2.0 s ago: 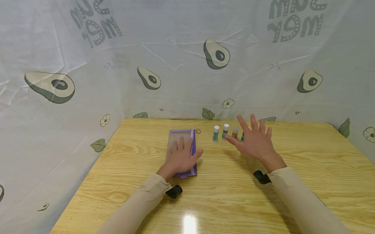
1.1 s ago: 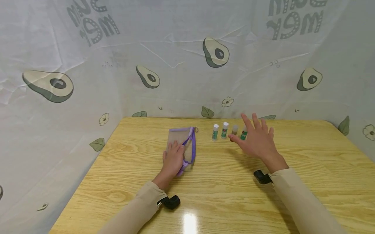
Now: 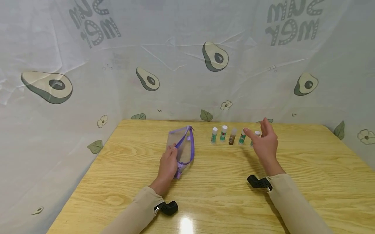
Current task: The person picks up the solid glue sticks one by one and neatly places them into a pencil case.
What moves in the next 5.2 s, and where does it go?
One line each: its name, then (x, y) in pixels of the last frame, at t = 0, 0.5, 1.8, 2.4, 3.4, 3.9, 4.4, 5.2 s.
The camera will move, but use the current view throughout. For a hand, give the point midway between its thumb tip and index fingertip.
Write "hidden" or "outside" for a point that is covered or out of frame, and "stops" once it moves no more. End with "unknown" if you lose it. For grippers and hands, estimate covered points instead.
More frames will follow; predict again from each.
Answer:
green glue stick with white cap: (255, 138) (256, 138) (255, 139) (256, 138) (261, 129) (263, 125) stops
right hand: (260, 122) (260, 131) (258, 137) (259, 136) (262, 127) (263, 123) stops

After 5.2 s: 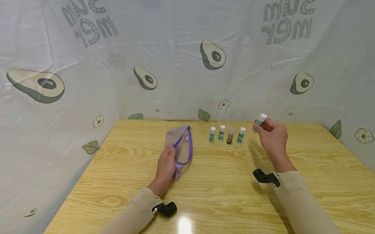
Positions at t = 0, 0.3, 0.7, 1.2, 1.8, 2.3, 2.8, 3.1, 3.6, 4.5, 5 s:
green glue stick with white cap: (260, 123) (259, 123) (256, 123) (250, 123) (242, 123) (237, 122) (230, 122) (227, 122) (218, 122) (205, 122) (200, 123)
right hand: (260, 121) (259, 122) (256, 122) (251, 122) (243, 122) (237, 122) (231, 121) (229, 121) (219, 121) (206, 121) (201, 122)

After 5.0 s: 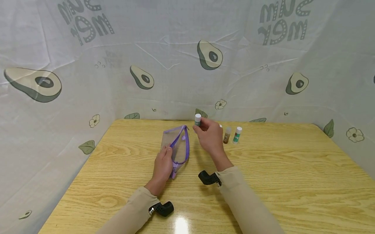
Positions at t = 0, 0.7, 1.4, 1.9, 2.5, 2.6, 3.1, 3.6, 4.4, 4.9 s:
green glue stick with white cap: (197, 123) (192, 124) (191, 127) (189, 134) (188, 139) (188, 139) (177, 144) stops
right hand: (198, 122) (192, 123) (191, 127) (190, 132) (191, 137) (191, 137) (190, 136) (192, 130) (196, 118) (196, 118)

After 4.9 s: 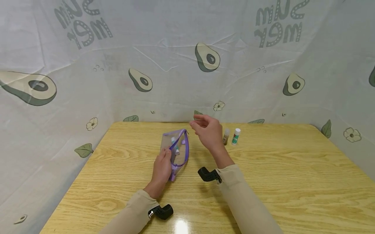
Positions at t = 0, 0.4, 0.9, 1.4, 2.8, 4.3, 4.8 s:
right hand: (195, 119) (198, 119) (209, 117) (223, 112) (255, 105) (240, 127) (238, 130)

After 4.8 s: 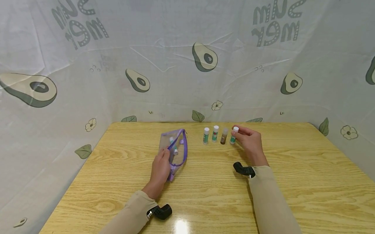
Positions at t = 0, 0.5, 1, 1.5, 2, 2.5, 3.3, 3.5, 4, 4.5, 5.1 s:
green glue stick with white cap: (234, 135) (233, 135) (234, 135) (234, 133) (236, 131) (237, 125) (241, 115) (240, 113) (241, 110) (240, 112) (237, 112)
right hand: (236, 129) (236, 132) (236, 132) (237, 131) (237, 129) (240, 124) (242, 114) (241, 112) (242, 108) stops

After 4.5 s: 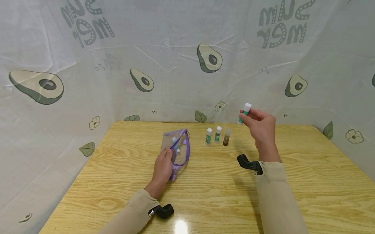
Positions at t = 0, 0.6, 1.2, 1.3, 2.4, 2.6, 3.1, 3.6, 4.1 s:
green glue stick with white cap: (244, 114) (242, 113) (232, 115) (231, 115) (206, 120) (199, 122) (192, 124) (190, 125) (189, 127)
right hand: (245, 112) (243, 111) (234, 113) (232, 113) (207, 118) (202, 121) (194, 123) (191, 125) (191, 126)

